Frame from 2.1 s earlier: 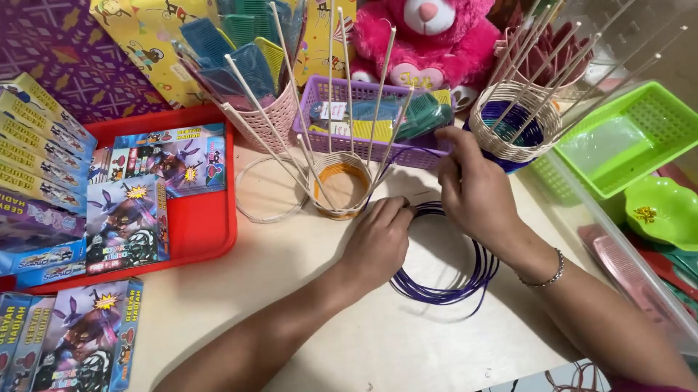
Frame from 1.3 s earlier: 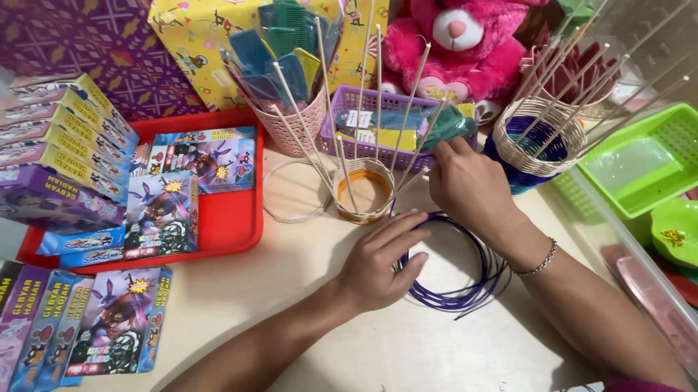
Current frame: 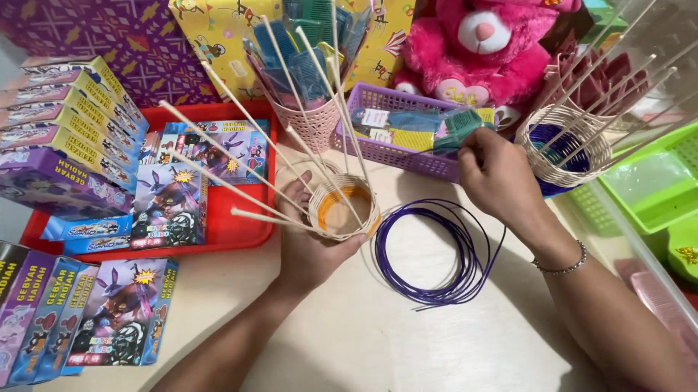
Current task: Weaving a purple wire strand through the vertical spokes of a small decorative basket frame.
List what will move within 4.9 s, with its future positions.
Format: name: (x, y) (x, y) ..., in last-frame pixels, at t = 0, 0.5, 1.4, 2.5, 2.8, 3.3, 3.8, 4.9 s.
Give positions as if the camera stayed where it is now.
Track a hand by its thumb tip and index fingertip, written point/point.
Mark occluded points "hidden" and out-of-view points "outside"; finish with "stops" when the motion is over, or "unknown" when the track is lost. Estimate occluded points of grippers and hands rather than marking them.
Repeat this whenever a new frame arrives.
small woven basket frame with orange band and spokes: (342, 208) (355, 223) (356, 221) (368, 229) (368, 226) (369, 228) (372, 230) (388, 230)
coil of purple wire: (430, 253) (426, 278) (420, 282) (434, 292) (435, 290) (432, 294) (432, 302) (445, 306)
left hand: (364, 240)/(303, 175) (379, 259)/(322, 194) (380, 253)/(322, 195) (380, 274)/(337, 196) (375, 267)/(342, 189) (372, 268)/(345, 190) (375, 278)/(362, 195) (373, 187)/(373, 187)
right hand: (467, 153)/(459, 150) (434, 165)/(426, 177) (418, 184)/(418, 190) (395, 194)/(398, 203) (396, 188)/(399, 197) (397, 198)/(396, 194) (405, 186)/(392, 183) (402, 197)/(396, 184)

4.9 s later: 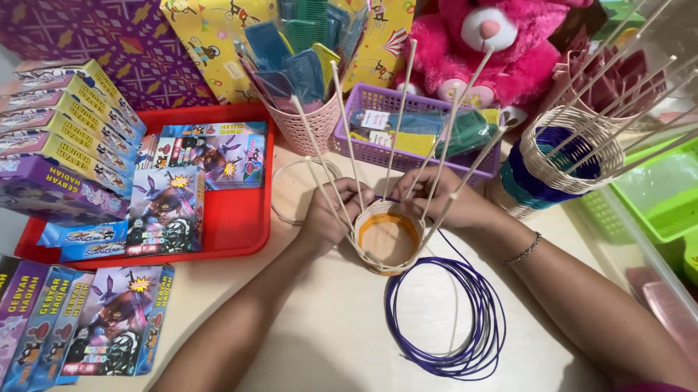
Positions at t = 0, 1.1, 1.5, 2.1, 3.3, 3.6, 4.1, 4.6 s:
small woven basket frame with orange band and spokes: (387, 236) (382, 226) (383, 223) (380, 225) stops
coil of purple wire: (445, 317) (450, 297) (448, 297) (444, 297) (443, 297) (443, 299) stops
left hand: (372, 192)/(372, 192) (347, 183)/(344, 183) (336, 183)/(348, 179) (343, 176)/(357, 175) (359, 191)/(365, 177) (354, 207)/(352, 196) (354, 205)/(354, 200) (353, 212)/(359, 197)
right hand: (401, 204)/(395, 190) (402, 195)/(396, 189) (404, 192)/(399, 186) (401, 196)/(396, 189) (400, 198)/(393, 190) (400, 199)/(392, 189) (401, 200)/(378, 183) (393, 200)/(374, 188)

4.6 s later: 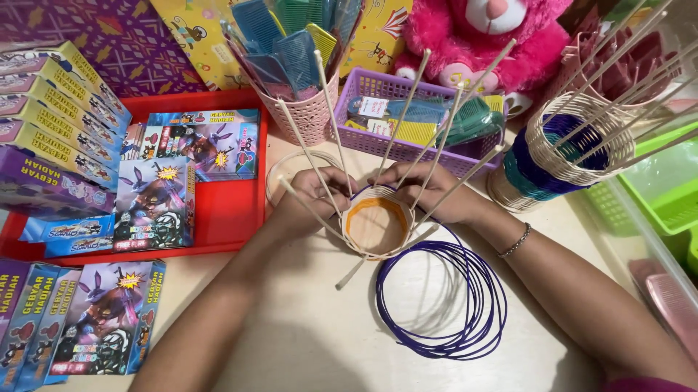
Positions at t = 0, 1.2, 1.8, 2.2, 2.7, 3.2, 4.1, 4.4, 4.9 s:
small woven basket frame with orange band and spokes: (377, 221) (379, 217) (376, 215) (359, 198) (361, 195) (359, 195) (372, 211) stops
coil of purple wire: (441, 299) (436, 294) (437, 291) (413, 274) (427, 264) (433, 255) (446, 265) stops
left hand: (350, 205)/(357, 189) (352, 187)/(364, 177) (351, 202)/(367, 178) (334, 186)/(346, 162) (337, 189)/(352, 157) (339, 192)/(348, 158) (346, 196)/(361, 169) (348, 203)/(371, 171) (352, 201)/(378, 174)
right hand: (392, 194)/(372, 180) (401, 189)/(393, 162) (401, 184)/(393, 173) (408, 179)/(402, 186) (405, 185)/(403, 185) (403, 179)/(398, 174) (408, 184)/(402, 177) (399, 186)/(399, 176) (402, 185)/(398, 182)

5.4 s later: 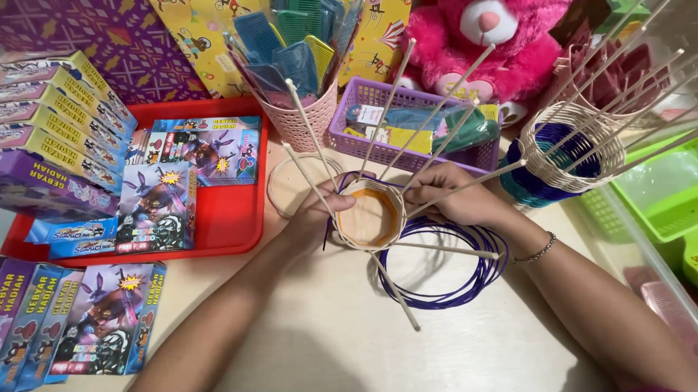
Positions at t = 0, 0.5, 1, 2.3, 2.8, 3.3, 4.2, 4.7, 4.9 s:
coil of purple wire: (442, 262) (441, 264) (436, 267) (429, 252) (431, 253) (426, 254) (423, 264) (418, 287) (417, 281)
left hand: (351, 202)/(369, 176) (351, 202)/(374, 179) (349, 204)/(361, 163) (345, 203)/(357, 170) (351, 206)/(366, 173) (359, 211)/(369, 179) (346, 198)/(335, 194) (347, 201)/(342, 203) (352, 204)/(343, 208)
right hand: (405, 192)/(413, 207) (411, 192)/(407, 190) (408, 187)/(403, 186) (416, 191)/(418, 186) (410, 192)/(406, 186) (394, 191)/(389, 190) (404, 187)/(390, 166) (407, 194)/(372, 172) (395, 201)/(369, 170)

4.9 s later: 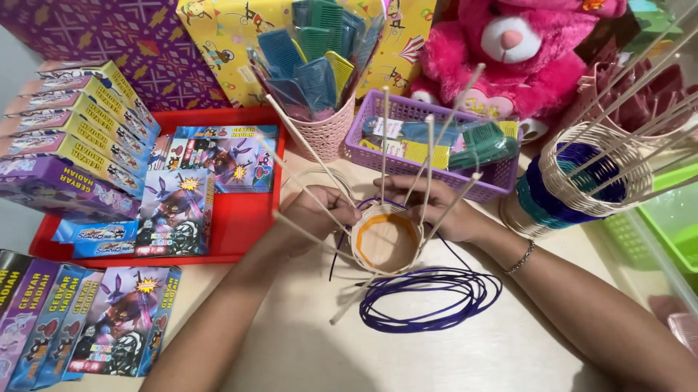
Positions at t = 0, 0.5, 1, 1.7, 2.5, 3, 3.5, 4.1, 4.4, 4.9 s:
small woven basket frame with orange band and spokes: (386, 238) (386, 242) (384, 245) (374, 224) (371, 226) (375, 231) (377, 237) (379, 231) (379, 238) (378, 238)
coil of purple wire: (428, 299) (432, 301) (428, 306) (408, 286) (409, 290) (426, 300) (430, 306) (427, 308) (433, 309) (432, 314)
left hand: (364, 218)/(355, 221) (358, 220)/(355, 229) (359, 228)/(350, 236) (359, 220)/(361, 181) (355, 221)/(371, 186) (368, 228)/(377, 198) (378, 228)/(384, 199) (364, 227)/(369, 197) (371, 225)/(373, 199) (363, 215)/(371, 198)
right hand: (408, 216)/(382, 184) (407, 216)/(380, 198) (395, 218)/(371, 201) (412, 206)/(406, 195) (407, 194)/(406, 191) (401, 199)/(397, 198) (399, 204)/(402, 202) (402, 195)/(403, 193) (399, 201)/(398, 200) (407, 188)/(408, 192)

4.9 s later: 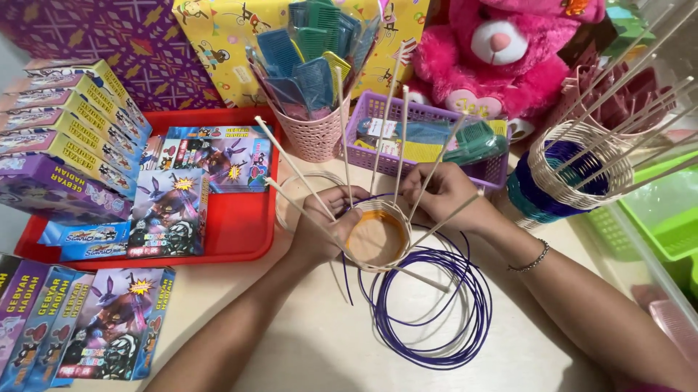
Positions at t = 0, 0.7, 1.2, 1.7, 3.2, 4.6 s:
coil of purple wire: (430, 307) (437, 305) (423, 320) (403, 329) (383, 317) (374, 319)
left hand: (361, 212)/(369, 195) (369, 219)/(370, 195) (373, 210)/(381, 199) (365, 215)/(358, 181) (335, 222)/(331, 232) (332, 217)/(334, 221)
right hand: (403, 185)/(405, 189) (392, 199)/(393, 200) (389, 203)/(375, 191) (396, 198)/(388, 188) (399, 191)/(391, 178) (400, 197)/(384, 183)

